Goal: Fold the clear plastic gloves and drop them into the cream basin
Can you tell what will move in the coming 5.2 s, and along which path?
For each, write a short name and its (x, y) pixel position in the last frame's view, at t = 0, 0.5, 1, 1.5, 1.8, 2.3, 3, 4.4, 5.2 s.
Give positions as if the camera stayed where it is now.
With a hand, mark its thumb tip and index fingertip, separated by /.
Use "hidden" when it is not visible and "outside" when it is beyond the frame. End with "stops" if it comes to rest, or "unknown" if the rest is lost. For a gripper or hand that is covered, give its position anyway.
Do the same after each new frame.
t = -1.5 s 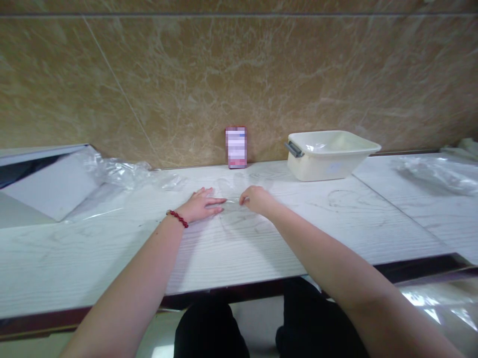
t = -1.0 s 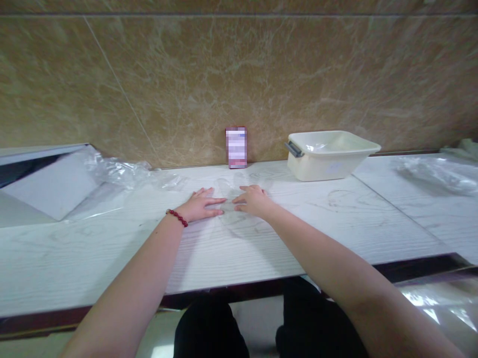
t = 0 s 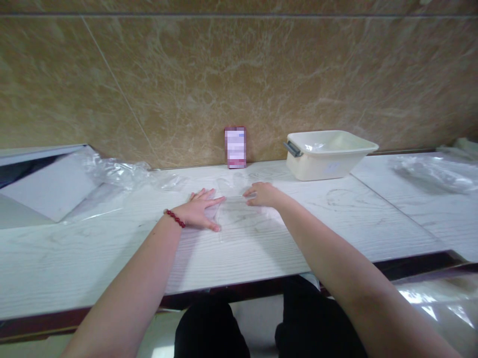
clear plastic glove: (240, 207) (240, 207) (250, 203) (265, 198) (270, 199) (270, 199) (265, 201) stops
left hand: (217, 229)/(223, 198) (224, 210)/(224, 192) (224, 199)/(223, 189) (249, 177)/(247, 174) (250, 175)/(252, 178) (253, 174)/(256, 177) (246, 188)/(248, 184) (242, 187)/(246, 185) (261, 202)/(257, 193)
right hand: (248, 200)/(246, 194) (272, 180)/(275, 179) (270, 177)/(268, 176) (262, 179)/(260, 172) (259, 181)/(258, 173) (258, 182)/(255, 176) (264, 191)/(260, 187) (266, 196)/(259, 187) (267, 198)/(260, 188)

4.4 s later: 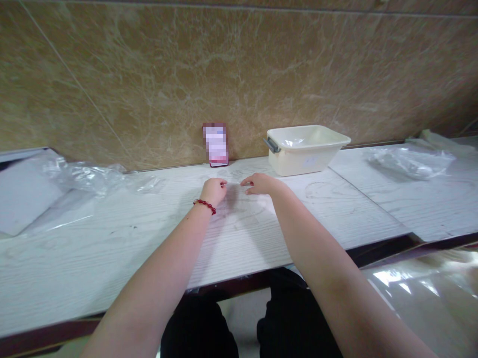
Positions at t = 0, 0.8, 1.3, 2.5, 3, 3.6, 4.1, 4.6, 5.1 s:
clear plastic glove: (236, 200) (238, 202) (230, 202) (230, 202) (230, 202) (228, 213) (226, 216) (226, 258) (223, 246)
left hand: (223, 186)/(228, 184) (242, 200)/(239, 191) (242, 201)/(238, 194) (211, 227)/(213, 220) (217, 225)/(219, 224) (225, 228)/(223, 220) (210, 232)/(216, 229) (209, 282)/(220, 258) (202, 239)/(206, 234)
right hand: (247, 193)/(241, 185) (248, 195)/(241, 185) (248, 183)/(241, 184) (244, 166)/(237, 166) (252, 224)/(245, 219) (252, 220)/(249, 221) (253, 231)/(245, 210) (262, 253)/(238, 249) (249, 229)/(245, 236)

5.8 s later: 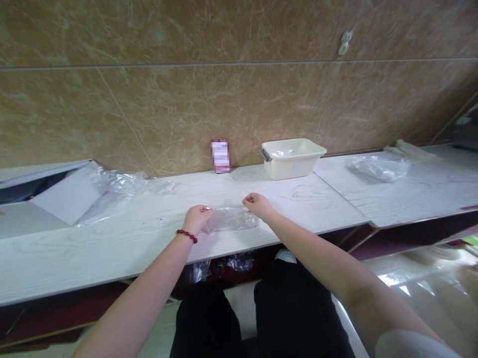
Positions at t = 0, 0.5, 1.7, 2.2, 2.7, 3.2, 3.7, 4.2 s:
left hand: (214, 210)/(211, 213) (214, 206)/(213, 208) (218, 221)/(208, 212) (216, 220)/(211, 215) (215, 217)/(210, 212) (204, 207)/(199, 201) (214, 208)/(211, 201) (217, 206)/(215, 200)
right hand: (243, 202)/(245, 204) (243, 199)/(244, 199) (245, 201)/(248, 192) stops

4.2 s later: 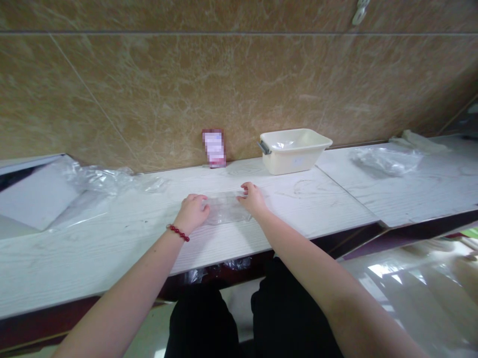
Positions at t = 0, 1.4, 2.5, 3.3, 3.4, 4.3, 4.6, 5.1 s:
left hand: (210, 205)/(208, 199) (231, 219)/(227, 201) (205, 204)/(204, 194) (230, 219)/(233, 203) (229, 219)/(234, 205) (229, 220)/(232, 207) (226, 223)/(223, 199) (223, 224)/(217, 198)
right hand: (239, 198)/(241, 187) (246, 202)/(245, 198) (252, 199)/(249, 186) (246, 173)/(242, 174) (246, 174)/(242, 175) (230, 204)/(231, 194) (231, 208)/(235, 194) (244, 216)/(241, 206)

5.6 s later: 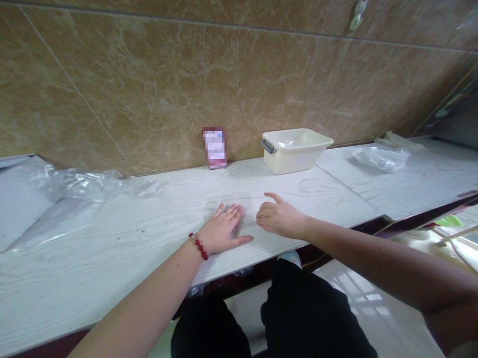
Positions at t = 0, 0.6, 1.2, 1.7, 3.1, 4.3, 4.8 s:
clear plastic glove: (235, 212) (237, 210) (230, 185) (223, 195) (231, 195) (227, 185) (227, 188)
left hand: (250, 240)/(245, 209) (244, 227)/(245, 208) (216, 179)/(226, 175) (212, 186)/(219, 181) (205, 185)/(215, 182) (211, 191)/(212, 183) (213, 193)/(213, 184)
right hand: (262, 223)/(259, 227) (259, 213)/(255, 214) (256, 160)/(239, 170) (237, 188)/(233, 189) (243, 183)/(243, 183) (236, 187)/(240, 188) (236, 190)/(239, 189)

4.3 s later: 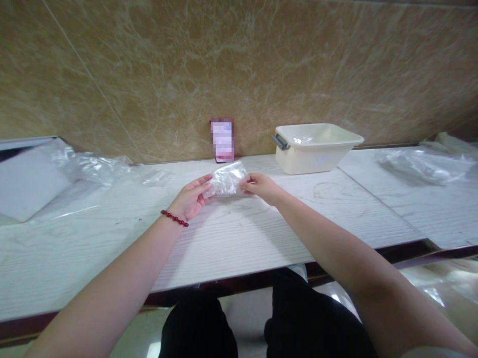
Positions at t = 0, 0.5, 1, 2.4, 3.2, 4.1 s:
clear plastic glove: (227, 181) (228, 184) (229, 186) (229, 197) (222, 182) (230, 177)
left hand: (211, 186)/(213, 177) (212, 188)/(213, 178) (213, 189)/(216, 180) (225, 202)/(223, 187) (216, 191)/(212, 171) (220, 187)/(204, 162)
right hand: (239, 185)/(243, 186) (238, 187)/(242, 187) (239, 185)/(242, 185) (236, 187)/(232, 177) (252, 169)/(251, 172) (235, 181)/(235, 180)

